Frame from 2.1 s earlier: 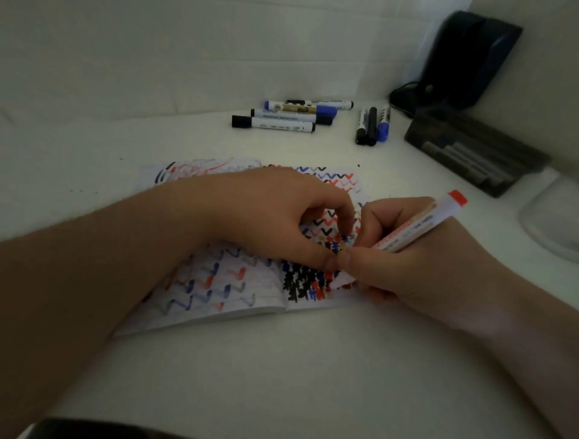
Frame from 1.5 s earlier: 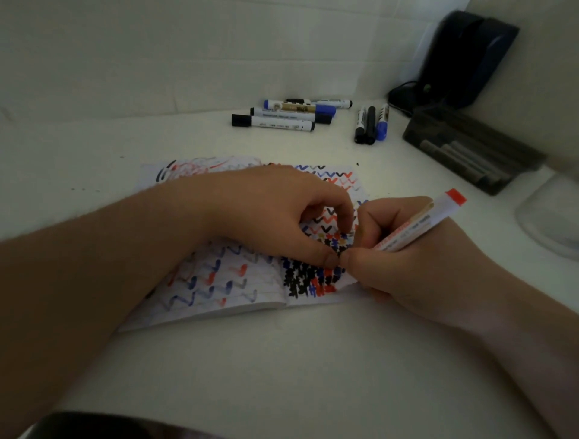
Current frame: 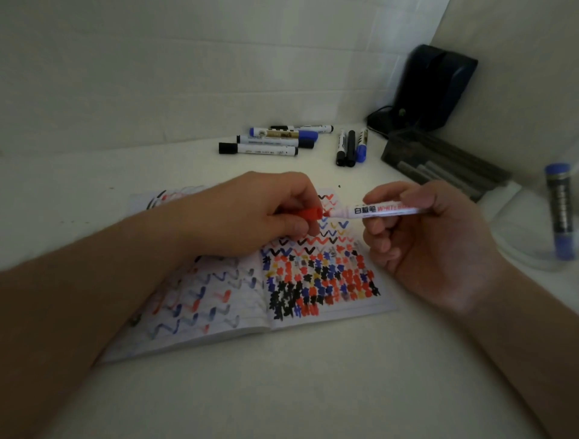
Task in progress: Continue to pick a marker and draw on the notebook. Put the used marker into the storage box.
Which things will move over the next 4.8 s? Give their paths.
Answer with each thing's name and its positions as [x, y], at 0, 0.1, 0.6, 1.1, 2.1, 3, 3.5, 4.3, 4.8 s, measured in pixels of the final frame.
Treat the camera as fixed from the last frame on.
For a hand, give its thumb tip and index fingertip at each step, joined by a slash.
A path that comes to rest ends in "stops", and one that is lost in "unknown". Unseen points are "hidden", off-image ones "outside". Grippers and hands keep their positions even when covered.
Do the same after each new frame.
white marker with red cap: [373, 211] [368, 212] [352, 197] [347, 205] outside hidden hidden hidden hidden
white marker with black cap: [258, 149] [258, 149] [258, 149] [258, 149] [258, 149] [259, 147] [291, 132] [354, 211] [389, 228]
left hand: [309, 227]/[322, 212] [309, 228]/[322, 215] [304, 180]/[299, 192] [300, 201]/[305, 208] outside [325, 226]/[329, 209] [274, 171]/[261, 130] [334, 235]/[347, 207] [313, 265]/[321, 251]
right hand: [397, 209]/[367, 205] [387, 207]/[367, 203] [372, 199]/[367, 197] [363, 200]/[362, 197] outside [276, 150]/[278, 151] [304, 143]/[310, 143] [347, 199]/[342, 198] [337, 257]/[351, 253]

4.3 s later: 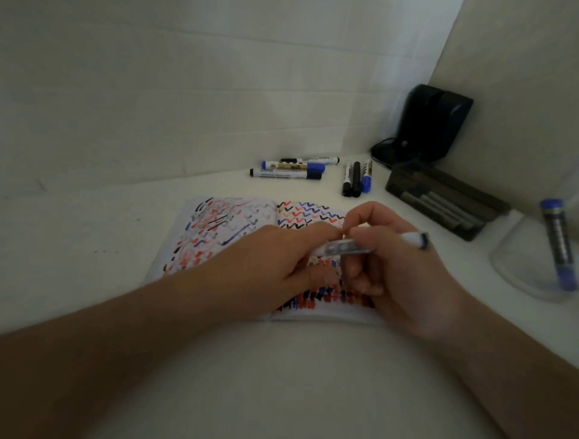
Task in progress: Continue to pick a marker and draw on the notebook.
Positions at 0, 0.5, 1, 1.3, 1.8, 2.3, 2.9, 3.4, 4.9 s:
white marker with black cap: [360, 245] [391, 264] [389, 275] [389, 277] [390, 277] [388, 279] [390, 242] [356, 249] [440, 184]
left hand: [342, 267]/[353, 241] [322, 295]/[330, 281] [320, 297]/[326, 295] [320, 296]/[325, 294] [320, 297]/[324, 296] [319, 298]/[323, 297] [311, 256]/[313, 247] [317, 263]/[332, 241] [341, 266]/[353, 256]
right hand: [353, 235]/[348, 233] [345, 288]/[358, 284] [342, 288]/[363, 297] [344, 291]/[364, 299] [344, 288]/[363, 298] [344, 289]/[365, 299] [423, 230]/[374, 234] [393, 242]/[373, 244] [460, 185]/[452, 180]

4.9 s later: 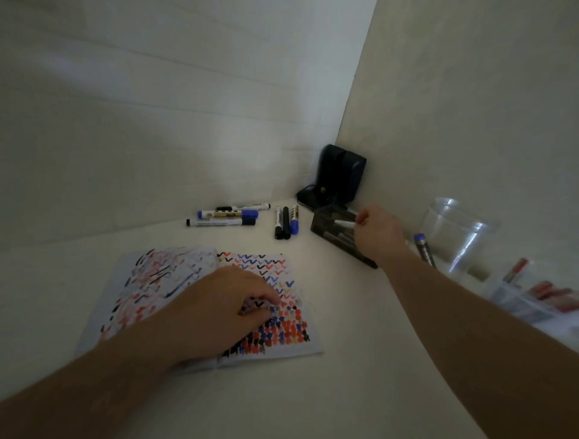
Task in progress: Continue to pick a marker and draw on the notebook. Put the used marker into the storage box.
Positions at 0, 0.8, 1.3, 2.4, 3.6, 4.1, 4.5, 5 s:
all-black marker: [286, 223] [291, 226] [290, 248] [309, 262] [314, 306] [313, 309] [312, 308] [309, 281]
left hand: [277, 305]/[287, 294] [275, 299]/[284, 289] [273, 296]/[281, 280] [276, 312]/[270, 253] [261, 320]/[270, 284] [261, 319]/[268, 283] [261, 319]/[253, 288] [257, 302]/[262, 292]
right hand: [363, 226]/[358, 222] [275, 245]/[290, 253] [304, 266]/[304, 266] [304, 256]/[290, 245] [281, 320]/[298, 325] [277, 321]/[294, 328] [277, 319]/[295, 325] [327, 270]/[294, 279]

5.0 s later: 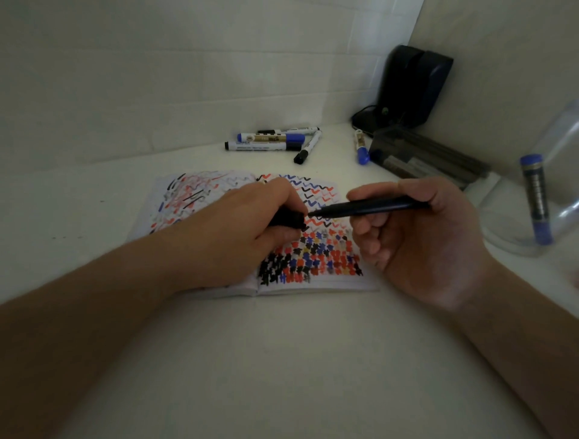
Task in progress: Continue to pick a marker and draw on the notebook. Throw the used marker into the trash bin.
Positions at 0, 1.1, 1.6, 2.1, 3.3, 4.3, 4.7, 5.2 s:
all-black marker: [369, 206] [336, 221] outside hidden hidden hidden hidden hidden
white marker with black cap and barcode: [308, 147] [308, 147] [308, 147] hidden [307, 149] [357, 207] [388, 192] [390, 239]
left hand: [301, 230]/[307, 218] [320, 225]/[316, 224] outside outside [294, 195]/[303, 198] [335, 218]/[328, 218] [338, 218]/[337, 198] [315, 253]/[328, 229]
right hand: [396, 193]/[349, 202] [364, 207]/[363, 224] outside outside [293, 153]/[300, 160] [343, 200]/[340, 195] [376, 191]/[356, 170] [332, 260]/[355, 267]

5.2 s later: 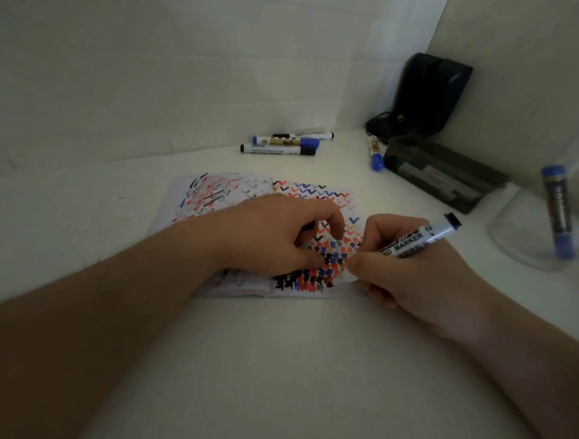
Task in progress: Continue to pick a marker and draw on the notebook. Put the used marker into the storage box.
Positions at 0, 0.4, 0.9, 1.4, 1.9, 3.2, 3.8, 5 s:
white marker with black cap and barcode: [404, 246] [398, 251] [401, 250] [400, 249] [423, 217] [376, 191] [390, 185] hidden
left hand: [327, 257]/[341, 234] [331, 261]/[340, 243] [333, 261]/[341, 243] [333, 261]/[343, 240] [315, 224]/[319, 208] [342, 169]/[335, 187] [341, 202]/[358, 182] [318, 205]/[327, 203]
right hand: [344, 265]/[368, 272] [345, 263]/[366, 274] [351, 263]/[373, 273] [348, 260]/[370, 272] [379, 215]/[389, 213] [390, 199]/[375, 210] [402, 202]/[403, 194] [293, 157]/[299, 156]

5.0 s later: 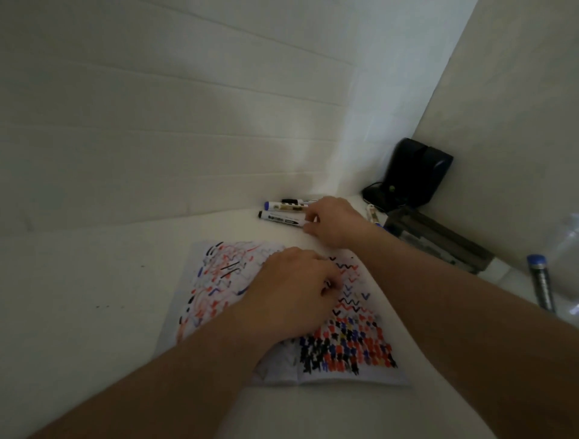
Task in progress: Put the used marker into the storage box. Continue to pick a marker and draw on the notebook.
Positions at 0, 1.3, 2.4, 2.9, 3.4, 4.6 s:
black-capped marker with large WHITEBOARD lettering: [291, 220] [436, 316] [452, 346] [449, 348] [448, 347] [410, 317]
left hand: [338, 281]/[344, 278] [389, 307]/[389, 307] [369, 356]/[371, 332] [371, 356]/[371, 333] [371, 357]/[372, 333] [349, 312]/[361, 298]
right hand: [303, 224]/[307, 222] [396, 292]/[400, 295] [379, 340]/[407, 356] [379, 345]/[406, 361] [379, 347]/[404, 360] [415, 304]/[408, 301]

